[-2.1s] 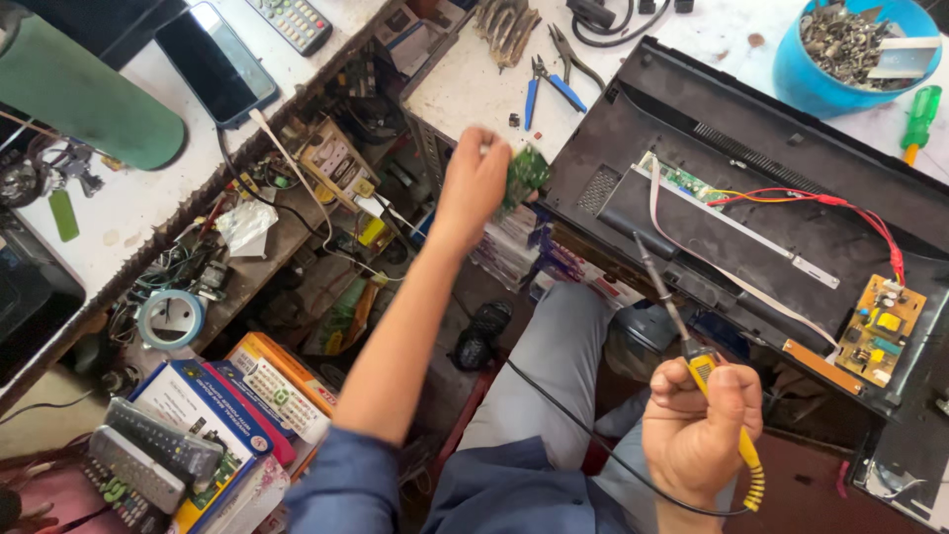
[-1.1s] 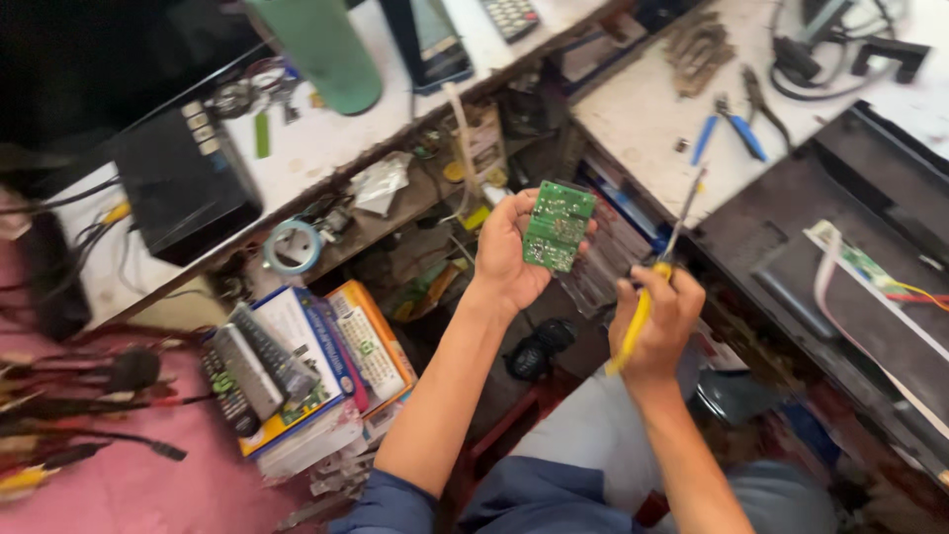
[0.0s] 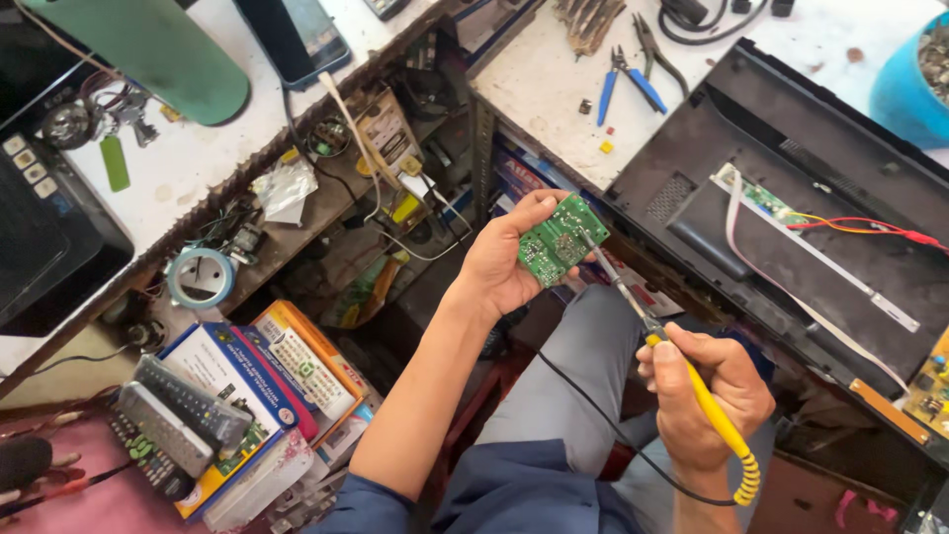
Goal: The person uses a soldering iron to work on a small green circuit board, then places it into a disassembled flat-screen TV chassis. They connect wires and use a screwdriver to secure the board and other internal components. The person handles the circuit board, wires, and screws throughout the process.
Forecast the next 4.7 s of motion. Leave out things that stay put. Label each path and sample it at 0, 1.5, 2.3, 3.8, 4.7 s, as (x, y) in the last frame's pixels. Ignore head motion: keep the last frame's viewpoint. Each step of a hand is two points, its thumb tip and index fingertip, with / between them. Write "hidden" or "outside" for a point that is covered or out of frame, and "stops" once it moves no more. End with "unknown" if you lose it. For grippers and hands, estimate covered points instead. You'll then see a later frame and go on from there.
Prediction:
small green circuit board: (562, 240) (573, 243) (519, 238) (555, 152) (560, 145)
yellow-handled soldering iron: (658, 344) (654, 338) (617, 310) (623, 219) (621, 213)
left hand: (548, 199)/(567, 197) (566, 204)/(581, 202) (500, 203)/(514, 199) (550, 110)/(560, 119) (556, 108)/(568, 117)
right hand: (668, 347)/(675, 337) (666, 344)/(668, 334) (630, 311)/(630, 305) (632, 216)/(634, 210) (623, 213)/(626, 209)

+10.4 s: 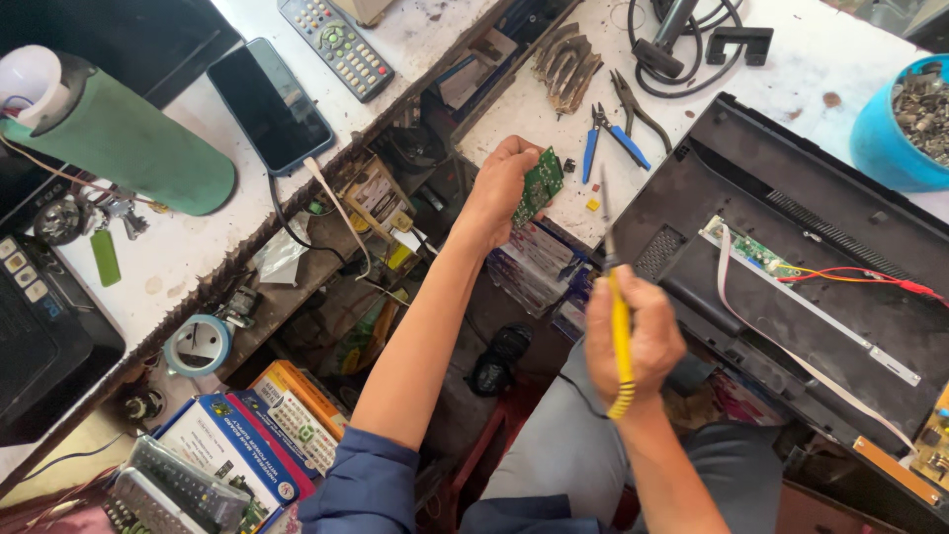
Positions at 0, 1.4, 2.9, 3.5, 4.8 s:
small green circuit board: (538, 185) (544, 173) (504, 181) (514, 215) (573, 261)
yellow-handled soldering iron: (614, 279) (573, 261) (567, 283) (609, 307) (637, 365)
left hand: (535, 150)/(543, 156) (539, 141)/(550, 152) (486, 147)/(500, 148) (494, 182)/(507, 187) (548, 227)/(568, 223)
right hand: (601, 283)/(622, 277) (559, 270)/(582, 258) (545, 288)/(571, 277) (614, 311)/(622, 304) (647, 373)/(652, 362)

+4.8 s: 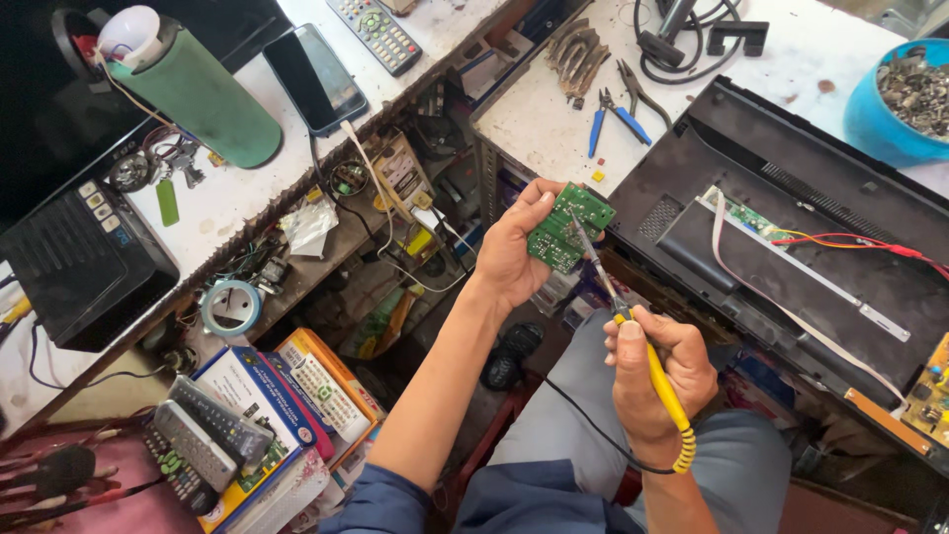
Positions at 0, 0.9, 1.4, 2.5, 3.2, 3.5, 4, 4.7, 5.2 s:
small green circuit board: (569, 227) (540, 223) (484, 241) (518, 244) (521, 246) (522, 249) (523, 250) (524, 250) (545, 253)
yellow-handled soldering iron: (623, 320) (629, 309) (569, 258) (600, 326) (607, 330) (601, 337) (600, 338) (630, 329) (670, 319)
left hand: (547, 193)/(566, 191) (512, 196)/(530, 188) (454, 216)/(473, 205) (488, 220)/(509, 207) (488, 224)/(509, 209) (490, 226)/(510, 213) (492, 229)/(511, 214) (491, 227)/(511, 211) (566, 288)/(537, 223)
right hand: (631, 327)/(637, 319) (627, 317)/(640, 310) (552, 263)/(571, 242) (613, 332)/(614, 324) (621, 334)/(621, 326) (617, 341)/(616, 332) (615, 341)/(612, 331) (647, 336)/(649, 324) (685, 331)/(693, 319)

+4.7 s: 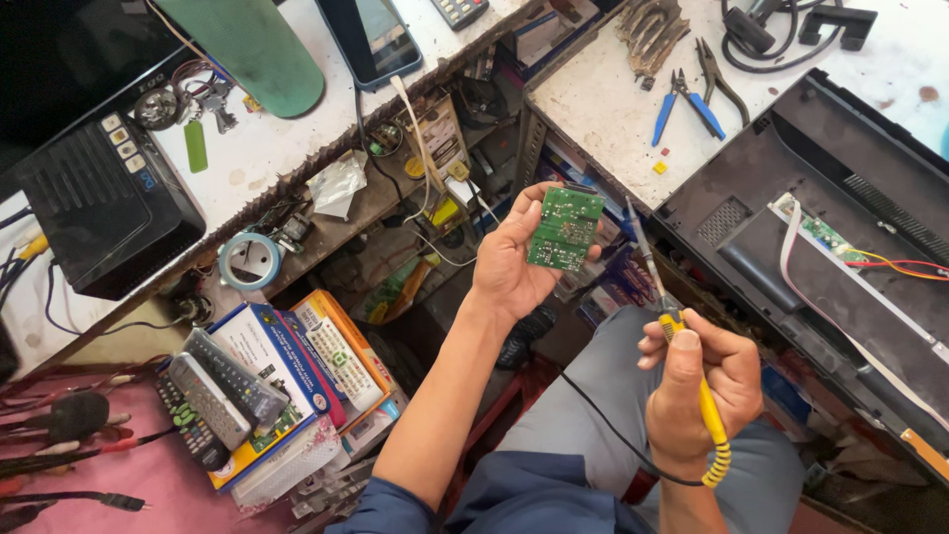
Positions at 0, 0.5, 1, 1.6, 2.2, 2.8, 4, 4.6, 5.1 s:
small green circuit board: (565, 228) (593, 234) (599, 233) (586, 242) (570, 243) (557, 250) (559, 254) (581, 254) (580, 255)
yellow-handled soldering iron: (672, 323) (717, 319) (725, 325) (732, 343) (760, 527) (768, 496) (774, 400) (680, 351) (668, 349)
left hand: (533, 200)/(556, 186) (610, 273)/(590, 201) (607, 270)/(591, 222) (541, 220)/(596, 214) (547, 227)/(589, 218) (538, 232)/(572, 224) (539, 236)/(570, 229) (558, 235)/(592, 223) (558, 238)/(589, 224)
right hand: (690, 334)/(692, 321) (733, 333)/(741, 320) (741, 341)/(746, 328) (755, 367)/(762, 345) outside (787, 472)/(738, 430) (805, 416)/(786, 410) (705, 356)/(685, 357) (690, 346)/(660, 345)

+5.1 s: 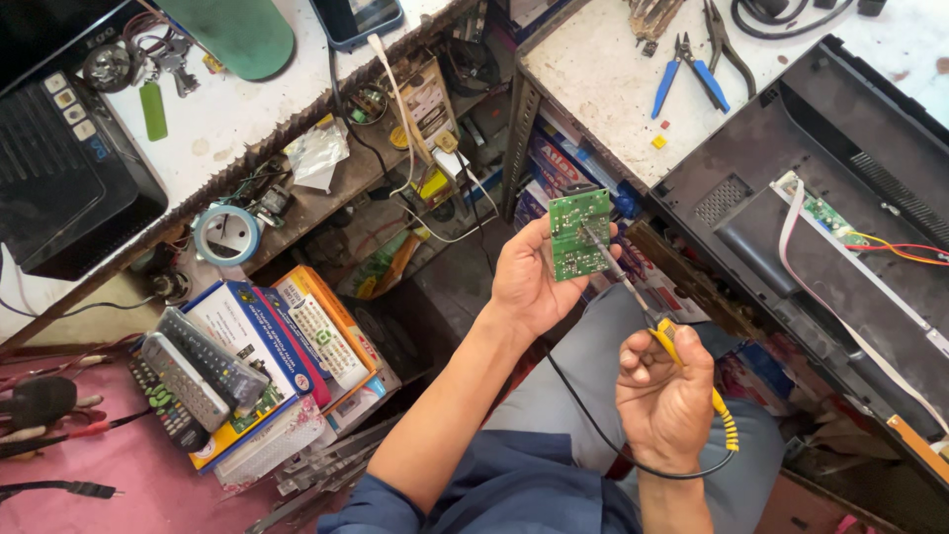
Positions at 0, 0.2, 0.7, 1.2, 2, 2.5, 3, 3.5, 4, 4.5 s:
small green circuit board: (580, 234) (581, 234) (583, 234) (583, 236) (586, 236) (583, 235) (585, 236) (582, 232) (579, 233) (638, 139)
yellow-handled soldering iron: (667, 334) (669, 334) (661, 336) (656, 334) (651, 337) (656, 340) (647, 336) (634, 338) (648, 342) (728, 366)
left hand: (558, 215)/(591, 201) (558, 215)/(591, 202) (560, 215)/(593, 204) (562, 215)/(596, 206) (562, 215)/(591, 204) (560, 214)/(594, 203) (562, 212)/(592, 200) (562, 210)/(587, 201) (559, 208)/(569, 208) (631, 103)/(632, 110)
right hand: (691, 331)/(660, 329) (690, 330)/(662, 330) (685, 328)/(662, 334) (679, 330)/(657, 336) (676, 335)/(656, 343) (682, 344)/(661, 344) (674, 330)/(645, 342) (657, 333)/(637, 344) (673, 343)/(651, 343) (754, 371)/(731, 365)

